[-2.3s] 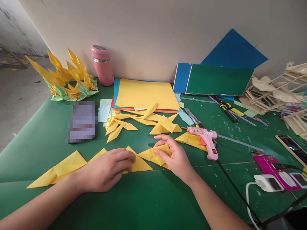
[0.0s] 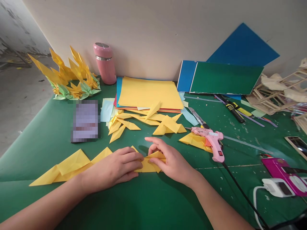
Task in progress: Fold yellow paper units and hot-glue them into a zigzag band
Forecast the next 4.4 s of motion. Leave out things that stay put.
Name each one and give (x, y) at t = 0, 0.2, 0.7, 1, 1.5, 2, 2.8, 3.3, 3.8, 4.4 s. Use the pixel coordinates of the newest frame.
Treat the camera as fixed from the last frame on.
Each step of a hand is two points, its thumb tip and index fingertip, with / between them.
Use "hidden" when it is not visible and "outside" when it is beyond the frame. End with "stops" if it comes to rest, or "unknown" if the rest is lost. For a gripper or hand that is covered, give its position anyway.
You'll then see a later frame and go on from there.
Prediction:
pink hot glue gun: (212, 137) (212, 137) (212, 137) (212, 137) (210, 136) (229, 125) (168, 153) (171, 153) (174, 151) (182, 144)
left hand: (139, 173)/(144, 169) (138, 172)/(144, 169) (139, 173)/(145, 169) (136, 165)/(142, 171) (134, 159)/(140, 166) (133, 161)/(137, 167) (133, 161)/(134, 169) (134, 161)/(136, 168) (136, 162)/(142, 165) (137, 162)/(144, 166)
right hand: (152, 157)/(143, 140) (151, 156)/(145, 139) (151, 157)/(144, 141) (162, 147)/(159, 131) (204, 140)/(217, 139) (223, 134)/(240, 132) (166, 160)/(161, 150) (168, 162)/(160, 153) (170, 158)/(168, 146) (179, 153)/(178, 147)

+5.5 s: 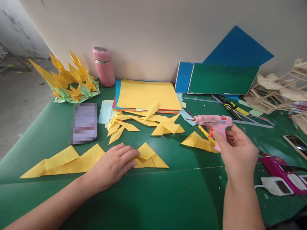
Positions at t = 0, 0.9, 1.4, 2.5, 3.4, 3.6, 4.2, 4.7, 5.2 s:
yellow zigzag paper band: (89, 162) (91, 161) (90, 163) (83, 166) (85, 164) (85, 165) (85, 164) (87, 162) (88, 161)
pink hot glue gun: (216, 125) (204, 129) (209, 133) stops
folded yellow paper unit: (167, 127) (167, 127) (166, 139) (163, 144) (165, 152) (163, 154) (164, 159) stops
left hand: (137, 160)/(139, 159) (138, 157)/(138, 162) (136, 162)/(135, 168) (140, 164)/(141, 157) (141, 165)/(139, 161) (140, 165)/(139, 164) (139, 165)/(138, 167) (140, 165)/(141, 163) (141, 165)/(143, 163)
right hand: (213, 130)/(221, 122) (200, 132)/(193, 130) (178, 141)/(163, 136) (165, 149)/(164, 151) (163, 154)/(161, 140) (162, 155)/(158, 143) (161, 159)/(157, 151) (159, 158)/(155, 147) (160, 155)/(156, 150)

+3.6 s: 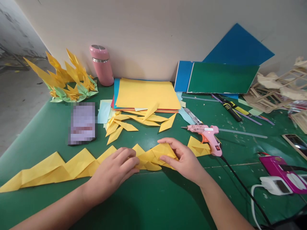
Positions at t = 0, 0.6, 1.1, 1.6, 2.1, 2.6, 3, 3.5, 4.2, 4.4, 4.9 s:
yellow zigzag paper band: (82, 166) (82, 165) (85, 163) (86, 162) (88, 160) (88, 159) (89, 158) (85, 159) stops
folded yellow paper unit: (162, 155) (163, 160) (162, 159) (162, 159) (161, 161) (161, 161) (160, 162) (157, 165) stops
left hand: (139, 166)/(138, 164) (137, 165)/(136, 168) (138, 166)/(139, 164) (139, 166)/(142, 163) (139, 165)/(143, 161) (138, 166)/(142, 162) (140, 167)/(146, 167) (143, 163)/(140, 167) (144, 170)/(140, 166) (144, 169)/(141, 166) (143, 162)/(139, 162)
right hand: (160, 156)/(157, 143) (160, 160)/(156, 151) (158, 159)/(153, 147) (158, 155)/(155, 150) (156, 157)/(155, 148) (157, 157)/(155, 146) (155, 157)/(152, 144) (152, 160)/(146, 143) (152, 161)/(147, 143) (152, 160)/(145, 144) (181, 137)/(180, 132)

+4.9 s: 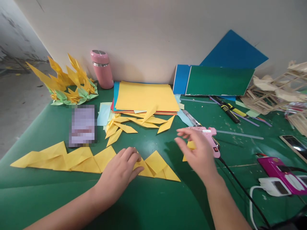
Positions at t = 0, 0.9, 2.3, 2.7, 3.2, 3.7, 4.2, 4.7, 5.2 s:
pink hot glue gun: (207, 134) (213, 126) (167, 155) (167, 159) (172, 162) (175, 141) (196, 128) (190, 133) (187, 135)
left hand: (142, 164)/(139, 164) (140, 164)/(135, 169) (138, 165)/(135, 169) (140, 165)/(136, 167) (139, 166)/(136, 168) (139, 166)/(137, 166) (140, 165)/(139, 169) (141, 166)/(140, 167) (143, 169)/(140, 166)
right hand: (179, 139)/(178, 133) (213, 135)/(214, 131) (175, 154)/(167, 148) (166, 160)/(165, 149) (172, 174)/(167, 148) (180, 145)/(187, 153) (198, 134)/(199, 133) (194, 135)/(193, 136) (159, 167)/(152, 168)

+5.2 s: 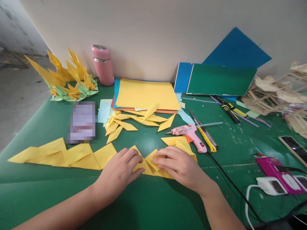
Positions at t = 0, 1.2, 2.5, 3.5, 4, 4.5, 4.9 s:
yellow zigzag paper band: (88, 160) (88, 160) (78, 167) (73, 163) stops
folded yellow paper unit: (136, 158) (136, 158) (123, 158) (117, 154) stops
folded yellow paper unit: (155, 163) (154, 164) (148, 166) (144, 160) stops
folded yellow paper unit: (180, 144) (180, 144) (179, 143) (167, 151) (166, 156) (163, 159) (164, 159)
left hand: (143, 167)/(140, 164) (145, 170)/(143, 167) (136, 164)/(139, 171) (137, 162)/(141, 158) (137, 164)/(139, 169) (140, 166)/(139, 167) (137, 166)/(147, 166)
right hand: (159, 165)/(152, 166) (153, 170)/(148, 174) (178, 143)/(176, 142) (167, 155)/(169, 157) (167, 158)/(167, 156) (161, 158)/(154, 148) (163, 159)/(154, 150)

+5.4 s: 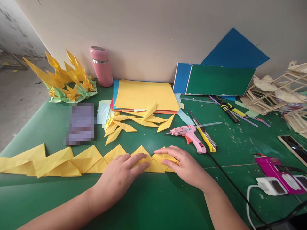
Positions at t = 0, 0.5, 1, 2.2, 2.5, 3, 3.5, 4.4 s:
pink hot glue gun: (188, 134) (188, 134) (188, 134) (187, 132) (187, 133) (190, 132) (169, 147) (172, 148)
left hand: (136, 167)/(148, 166) (136, 168)/(149, 164) (137, 168)/(149, 164) (145, 164)/(144, 159) (145, 164)/(142, 166) stops
right hand: (163, 159)/(154, 154) (163, 155)/(153, 151) (162, 156)/(154, 152) (188, 137)/(191, 141) (188, 139)/(196, 142) (188, 137)/(193, 138) (177, 149)/(176, 148) (179, 148)/(177, 146)

